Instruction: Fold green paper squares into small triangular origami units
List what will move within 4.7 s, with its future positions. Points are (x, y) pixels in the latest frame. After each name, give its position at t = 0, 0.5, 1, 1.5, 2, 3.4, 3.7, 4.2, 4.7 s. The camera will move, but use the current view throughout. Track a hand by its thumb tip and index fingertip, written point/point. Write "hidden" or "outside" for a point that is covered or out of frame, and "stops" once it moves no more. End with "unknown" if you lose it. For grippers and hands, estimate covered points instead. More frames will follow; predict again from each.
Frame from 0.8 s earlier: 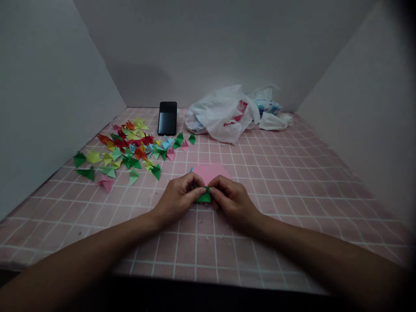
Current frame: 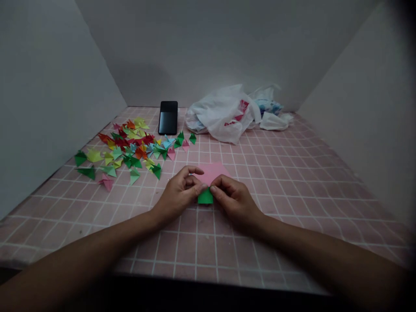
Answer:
green origami paper: (205, 197) (206, 195) (206, 185) (206, 193) (205, 185) (205, 192) (212, 183) (209, 171) (210, 172)
left hand: (210, 188)/(204, 177) (210, 186)/(204, 198) (210, 187)/(204, 194) (209, 188)/(204, 190) (204, 182)/(200, 190) (202, 187)/(195, 197) (203, 188)/(193, 195) (166, 130)/(169, 130) (177, 132)/(180, 134)
right hand: (210, 188)/(214, 196) (210, 188)/(214, 195) (209, 187)/(214, 196) (204, 190)/(211, 200) (209, 185)/(214, 194) (207, 185)/(207, 195) (215, 174)/(218, 186) (210, 163)/(214, 171) (211, 166)/(214, 174)

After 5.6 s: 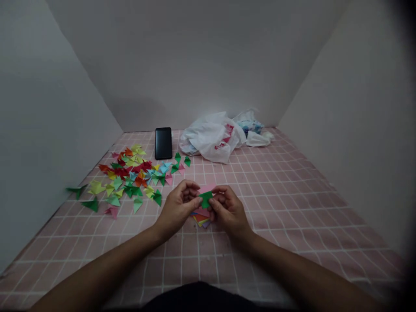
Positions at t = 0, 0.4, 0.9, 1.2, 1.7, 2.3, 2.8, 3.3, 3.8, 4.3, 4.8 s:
green origami paper: (206, 199) (206, 206) (204, 208) (204, 209) (203, 212) (204, 212) (203, 208) stops
left hand: (203, 201)/(198, 191) (204, 206)/(201, 202) (201, 207)/(202, 203) (202, 209)/(201, 205) (200, 209)/(197, 207) (204, 207)/(202, 205) (203, 208)/(200, 202) (201, 208)/(199, 204) (200, 206)/(199, 203) (198, 200)/(198, 202) (198, 201)/(198, 202)
right hand: (208, 199)/(211, 194) (207, 203)/(212, 202) (206, 205)/(209, 204) (206, 207)/(209, 204) (206, 210)/(206, 210) (205, 208)/(207, 210) (205, 207)/(206, 202) (204, 208)/(206, 204) (205, 207)/(206, 203) (203, 212)/(202, 203) (204, 210)/(203, 203)

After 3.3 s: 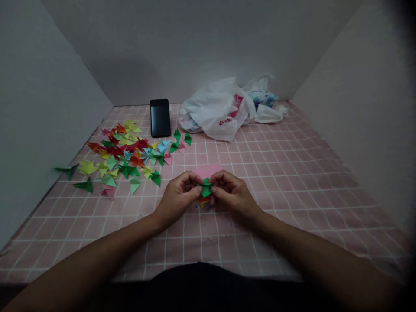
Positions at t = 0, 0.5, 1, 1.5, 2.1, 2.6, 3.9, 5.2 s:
left hand: (205, 189)/(202, 185) (203, 187)/(201, 184) (201, 181)/(200, 182) (201, 181)/(200, 183) (203, 191)/(202, 186) (204, 190)/(202, 186) (205, 193)/(204, 190) (206, 190)/(204, 190)

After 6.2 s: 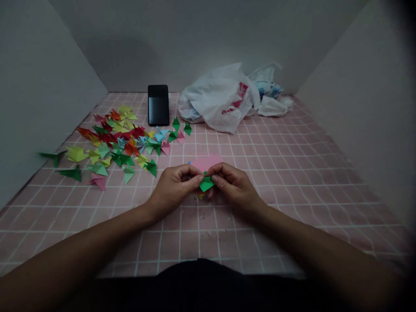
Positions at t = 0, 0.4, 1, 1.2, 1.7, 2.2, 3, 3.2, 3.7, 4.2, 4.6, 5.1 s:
left hand: (206, 178)/(204, 180) (206, 179)/(204, 181) (204, 179)/(203, 181) (204, 179)/(203, 181) (206, 178)/(205, 183) (206, 178)/(203, 183) (204, 173)/(204, 176) (205, 183)/(205, 175) (206, 182)/(204, 175) (204, 180)/(201, 176) (202, 176)/(198, 174) (205, 180)/(204, 173)
right hand: (208, 177)/(207, 177) (209, 178)/(209, 176) (208, 177)/(208, 177) (205, 179)/(208, 181) (206, 180)/(208, 183) (206, 178)/(207, 180) (208, 177)/(214, 180) stops

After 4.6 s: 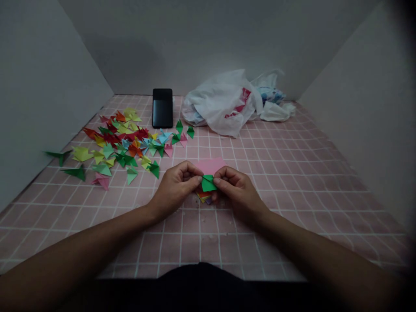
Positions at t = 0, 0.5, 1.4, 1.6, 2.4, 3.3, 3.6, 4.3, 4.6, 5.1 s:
left hand: (205, 178)/(200, 177) (207, 182)/(206, 176) (208, 183)/(205, 181) (207, 182)/(203, 181) (208, 182)/(204, 183) (206, 172)/(200, 179) (210, 178)/(206, 181) (209, 180)/(202, 185) stops

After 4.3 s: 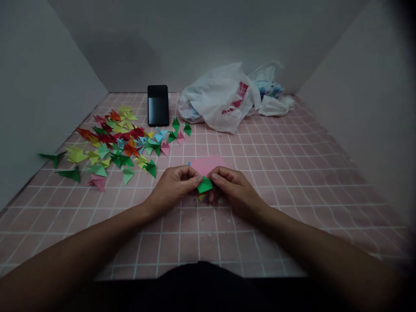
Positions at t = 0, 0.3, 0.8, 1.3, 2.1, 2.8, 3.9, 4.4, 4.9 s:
right hand: (208, 175)/(209, 186) (205, 181)/(210, 186) (207, 178)/(209, 185) (207, 180)/(208, 183) (207, 179)/(211, 184) (206, 185)/(202, 189) (212, 179)/(213, 186) (214, 178)/(217, 184) (211, 178)/(214, 183)

